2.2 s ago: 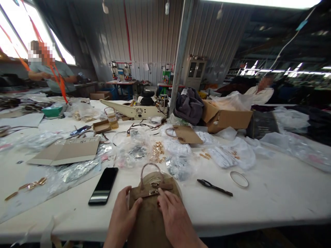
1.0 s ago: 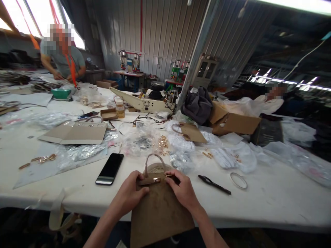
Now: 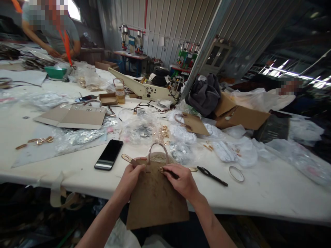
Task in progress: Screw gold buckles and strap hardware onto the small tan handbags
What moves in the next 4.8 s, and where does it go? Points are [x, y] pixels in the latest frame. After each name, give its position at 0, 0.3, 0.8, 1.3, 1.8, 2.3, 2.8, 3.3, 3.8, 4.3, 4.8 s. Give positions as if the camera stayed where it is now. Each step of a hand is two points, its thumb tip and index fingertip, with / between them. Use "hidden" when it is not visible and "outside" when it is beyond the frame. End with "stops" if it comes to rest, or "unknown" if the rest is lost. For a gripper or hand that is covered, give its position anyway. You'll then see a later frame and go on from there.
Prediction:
tan handbag panel with handle and straps: [157, 194] [156, 193] [156, 193] [156, 195] [157, 195] [157, 196] [157, 197] [154, 200] [159, 195] [156, 191] [159, 191]
left hand: [145, 165]/[146, 160] [146, 165]/[147, 160] [145, 166]/[147, 161] [144, 168]/[146, 163] [143, 169]/[145, 163] [144, 169]/[146, 163] [144, 171]/[146, 164] [144, 169]/[143, 161] [156, 175]/[151, 167] [156, 166]/[150, 164] [159, 163]/[150, 164]
right hand: [165, 172]/[162, 169] [165, 172]/[161, 169] [164, 171]/[158, 170] [161, 172]/[157, 174] [160, 174]/[158, 179] [160, 173]/[160, 179] [159, 177]/[162, 183] [161, 173]/[164, 160] [164, 176]/[170, 171] [162, 172]/[163, 167] [163, 169]/[163, 164]

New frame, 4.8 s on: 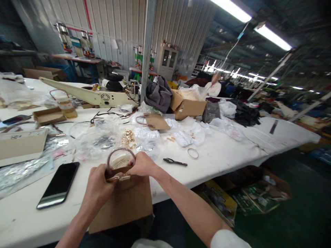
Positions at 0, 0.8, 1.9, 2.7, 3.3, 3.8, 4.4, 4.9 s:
tan handbag panel with handle and straps: [124, 200] [125, 202] [124, 206] [116, 215] [115, 215] [122, 204] [133, 205] [130, 205]
small gold strap fitting: hidden [173, 139] [133, 182] [106, 193] [103, 195] [103, 193] hidden hidden
left hand: [120, 172]/[111, 176] [108, 180]/[109, 179] [100, 193]/[107, 186] [94, 197]/[105, 188] [96, 199]/[105, 189] [100, 195]/[104, 189] [109, 192]/[111, 188] [111, 193]/[111, 190]
right hand: [127, 176]/[127, 171] [174, 141]/[173, 140] [139, 183]/[132, 184] [108, 194]/[105, 191] [105, 196]/[100, 197] [105, 194]/[105, 198] [171, 136]/[170, 137] [172, 139]/[172, 137]

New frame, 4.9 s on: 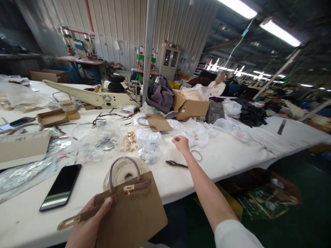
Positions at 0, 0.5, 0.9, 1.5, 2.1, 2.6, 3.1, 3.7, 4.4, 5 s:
tan handbag panel with handle and straps: [132, 210] [128, 218] [131, 229] [129, 221] [129, 216] [131, 215] [131, 211] [130, 213] [132, 211] [133, 211]
small gold strap fitting: hidden [107, 199] [110, 208] [107, 203] [108, 200] [110, 200] [112, 197] [111, 198] [112, 197] [113, 197]
small gold strap fitting: [173, 139] [134, 184] [140, 199] [147, 180] stops
left hand: [113, 197]/[113, 193] [113, 200]/[114, 194] [117, 207]/[118, 202] [112, 202]/[113, 199] [115, 198]/[115, 197] [117, 198]/[116, 198] [118, 195]/[117, 194] stops
right hand: [175, 141]/[175, 139] [137, 186]/[134, 185] [142, 198]/[141, 201] [148, 183]/[148, 179] [149, 182]/[145, 180] [150, 181]/[147, 182] [149, 179]/[147, 180] [150, 179]/[148, 180] [149, 179]/[148, 181] [149, 180]/[147, 184]

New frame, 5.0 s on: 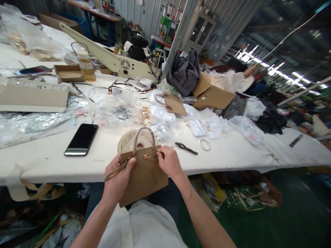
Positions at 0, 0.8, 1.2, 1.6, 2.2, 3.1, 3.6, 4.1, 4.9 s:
tan handbag panel with handle and straps: [144, 174] [141, 180] [141, 181] [144, 180] [136, 176] [144, 157] [167, 163] [135, 194] [138, 181]
small gold strap fitting: [128, 159] hidden hidden hidden [117, 160] [131, 149] hidden hidden hidden
left hand: [135, 159]/[131, 157] [126, 161]/[125, 157] [127, 159]/[128, 156] [128, 158]/[131, 156] [124, 161]/[124, 158] [120, 153]/[129, 138] [125, 170]/[109, 119] [105, 191]/[115, 180] [116, 165]/[109, 170]
right hand: [159, 153]/[157, 156] [164, 154]/[168, 146] [156, 155]/[157, 152] [158, 155]/[157, 151] [153, 154]/[152, 148] [120, 174]/[141, 142] [187, 172]/[185, 156] [176, 168]/[169, 156] [162, 151]/[158, 149]

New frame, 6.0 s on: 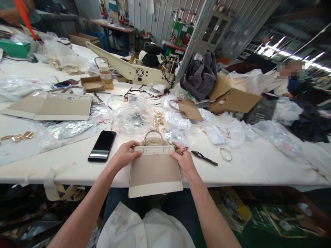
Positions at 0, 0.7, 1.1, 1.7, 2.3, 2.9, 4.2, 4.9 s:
right hand: [170, 150]/[171, 144] [171, 151]/[170, 145] [172, 152]/[171, 146] [171, 153]/[170, 147] [173, 152]/[172, 144] [190, 137]/[187, 141] [184, 135]/[182, 135] [188, 134]/[186, 133]

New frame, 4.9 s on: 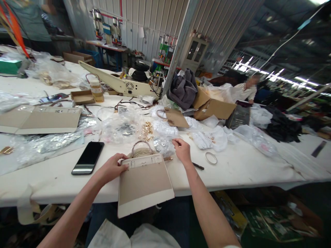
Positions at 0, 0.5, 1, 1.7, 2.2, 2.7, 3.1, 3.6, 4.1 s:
small silver backing plate: [173, 141] [173, 140] [172, 147] [146, 172] [148, 173] [145, 173] [144, 172] [146, 167] [145, 167]
left hand: [128, 165]/[128, 161] [129, 166]/[128, 162] [129, 166]/[128, 162] [131, 167]/[129, 165] [139, 162]/[130, 171] [137, 169]/[143, 166] stops
right hand: [174, 142]/[172, 141] [176, 141]/[175, 140] [173, 148]/[171, 148] [151, 174]/[147, 176] [152, 175]/[149, 176] [149, 175]/[146, 177] [148, 175]/[145, 177] [151, 173]/[146, 173] [151, 173]/[147, 173]

